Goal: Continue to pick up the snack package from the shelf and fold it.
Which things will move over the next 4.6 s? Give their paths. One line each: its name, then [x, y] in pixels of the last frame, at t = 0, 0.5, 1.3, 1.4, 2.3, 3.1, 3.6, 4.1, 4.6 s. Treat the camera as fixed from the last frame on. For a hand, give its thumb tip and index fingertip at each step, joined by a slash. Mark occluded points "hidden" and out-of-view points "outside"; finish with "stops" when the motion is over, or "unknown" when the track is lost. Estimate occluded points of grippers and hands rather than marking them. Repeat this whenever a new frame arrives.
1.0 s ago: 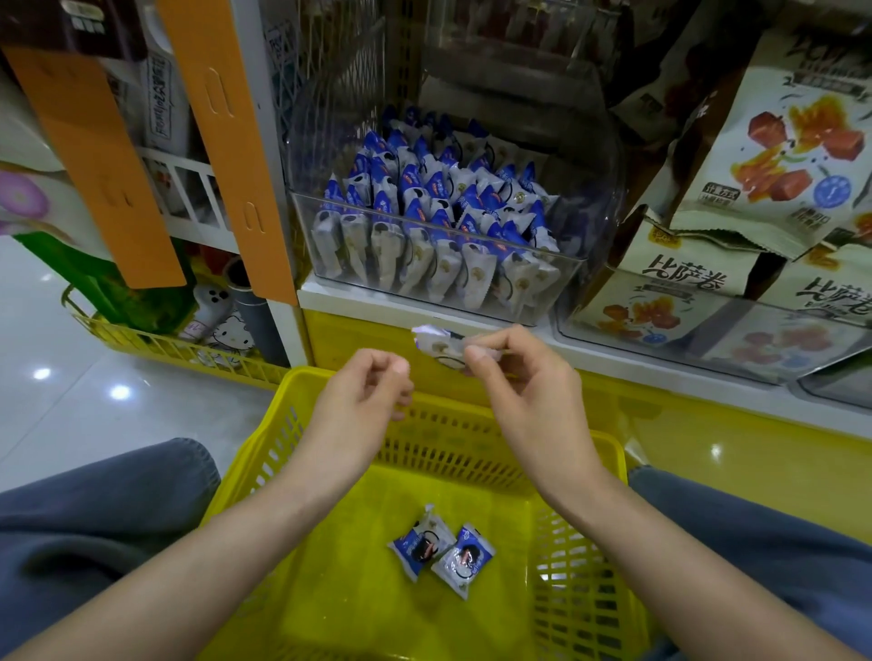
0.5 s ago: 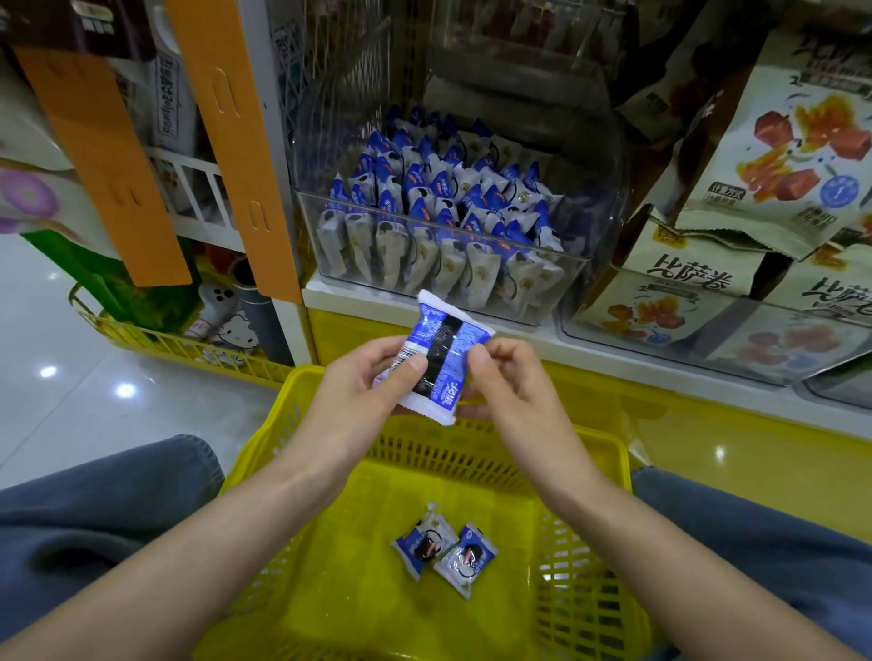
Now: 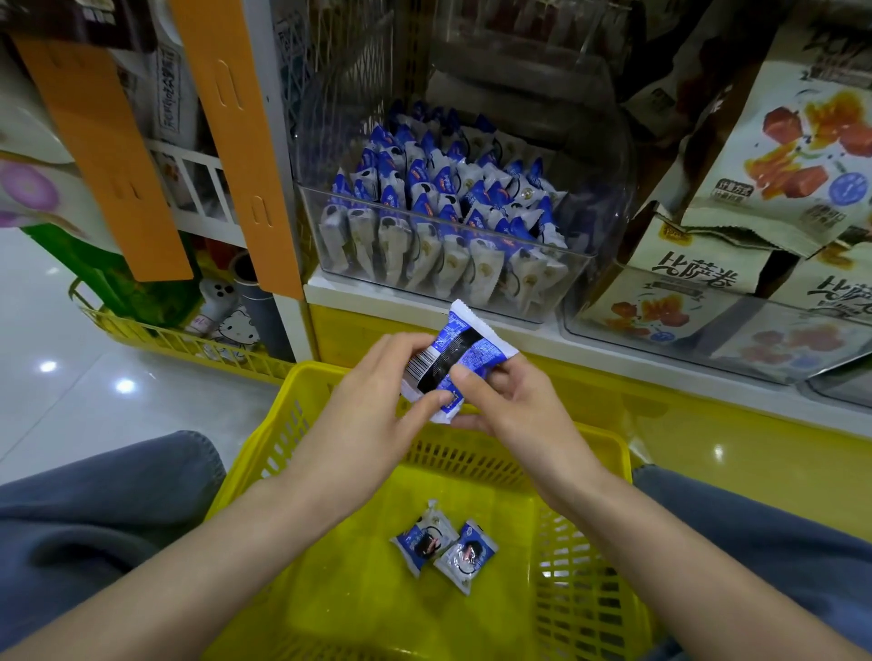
blue and white snack packet: [456, 358] [447, 366] [435, 387] [437, 385] [411, 345] [453, 317] [522, 106] [513, 115] hidden
left hand: [451, 388]/[452, 339] [418, 371]/[432, 329] [413, 374]/[402, 382] [426, 361]/[407, 380] [405, 325]/[419, 317] [416, 258]/[430, 242] [406, 223]/[388, 212] [394, 202]/[385, 219] [399, 205]/[390, 217]
right hand: [451, 365]/[443, 344] [427, 373]/[444, 358] [414, 392]/[425, 367] [423, 383]/[432, 378] [431, 355]/[440, 301] [466, 323]/[459, 299] [533, 94]/[539, 119] [517, 119]/[530, 110] [503, 109]/[506, 127]

